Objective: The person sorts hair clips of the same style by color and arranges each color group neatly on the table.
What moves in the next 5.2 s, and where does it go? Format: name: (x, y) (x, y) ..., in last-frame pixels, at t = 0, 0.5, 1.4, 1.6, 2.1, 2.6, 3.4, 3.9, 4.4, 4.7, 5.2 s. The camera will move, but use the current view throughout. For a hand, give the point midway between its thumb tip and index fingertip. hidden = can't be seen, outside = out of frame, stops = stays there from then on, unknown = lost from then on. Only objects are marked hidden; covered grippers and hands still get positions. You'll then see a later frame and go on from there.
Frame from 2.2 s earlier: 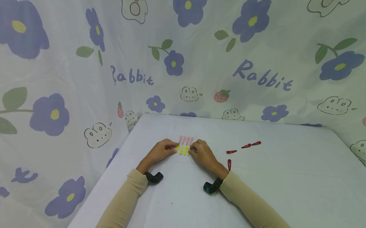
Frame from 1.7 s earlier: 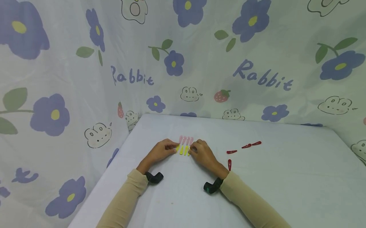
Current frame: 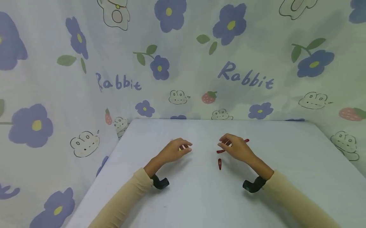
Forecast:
red snap hair clip: (220, 164) (220, 164) (220, 163) (220, 163) (220, 163) (218, 163) (201, 158) (186, 156) (164, 159) (160, 159) (161, 157)
red snap hair clip: (246, 141) (245, 141) (243, 141) (244, 140) (250, 135) (251, 133) (232, 137) (219, 140) (205, 144) (197, 147) (187, 151)
left hand: (187, 149) (206, 155) (219, 164) (219, 164) (220, 164) (218, 162) (200, 156) (184, 155) (164, 157) (158, 155) (158, 155)
right hand: (216, 145) (239, 143) (245, 142) (245, 142) (250, 136) (249, 129) (231, 136) (219, 138) (203, 143) (194, 145) (183, 149)

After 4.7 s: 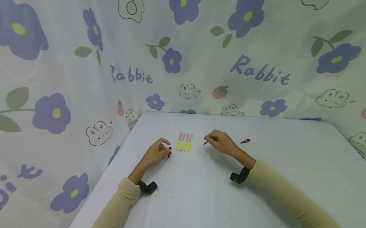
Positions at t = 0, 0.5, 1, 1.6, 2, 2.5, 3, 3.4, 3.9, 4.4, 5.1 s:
red snap hair clip: (206, 142) (196, 146) (189, 152) (181, 158) (181, 156) stops
right hand: (204, 140) (192, 143) (185, 152) (176, 158) stops

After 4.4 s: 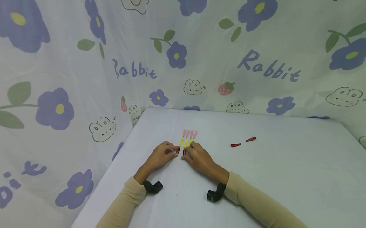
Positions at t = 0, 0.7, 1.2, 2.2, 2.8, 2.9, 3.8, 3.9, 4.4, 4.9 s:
red snap hair clip: (251, 139) (251, 139) (251, 139) (251, 139) (252, 139) (252, 139) (250, 140) (251, 140) (253, 137) (247, 132)
right hand: (180, 155) (180, 155) (184, 147) (241, 131) (253, 134) (254, 135) (253, 141) (253, 140) (251, 134) (243, 130)

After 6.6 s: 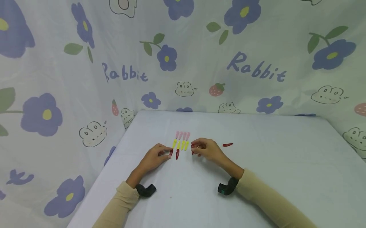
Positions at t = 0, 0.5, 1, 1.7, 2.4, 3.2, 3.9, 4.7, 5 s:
red snap hair clip: (193, 149) (185, 153) (182, 156) stops
right hand: (188, 149) (180, 154) (177, 157) (177, 157) (177, 155) (179, 151) (212, 138) (223, 145) (224, 146)

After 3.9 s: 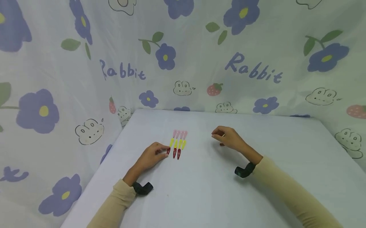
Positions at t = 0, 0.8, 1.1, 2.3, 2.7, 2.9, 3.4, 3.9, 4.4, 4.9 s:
red snap hair clip: (222, 144) (223, 145) (223, 143) (220, 138) (217, 139) (215, 139) (208, 144) (200, 146) (191, 152) (186, 154)
right hand: (210, 138) (220, 144) (221, 145) (215, 140) (212, 141) (210, 142) (205, 147) (196, 150) (187, 154) (181, 157)

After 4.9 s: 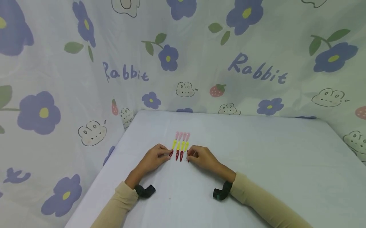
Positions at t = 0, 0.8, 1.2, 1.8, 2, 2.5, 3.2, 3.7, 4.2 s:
left hand: (167, 156) (167, 155) (167, 155) (167, 156) (167, 155) (166, 153) (173, 159) (172, 158) (170, 156)
right hand: (184, 159) (183, 159) (181, 158) (180, 158) (180, 158) (181, 156) (188, 151) stops

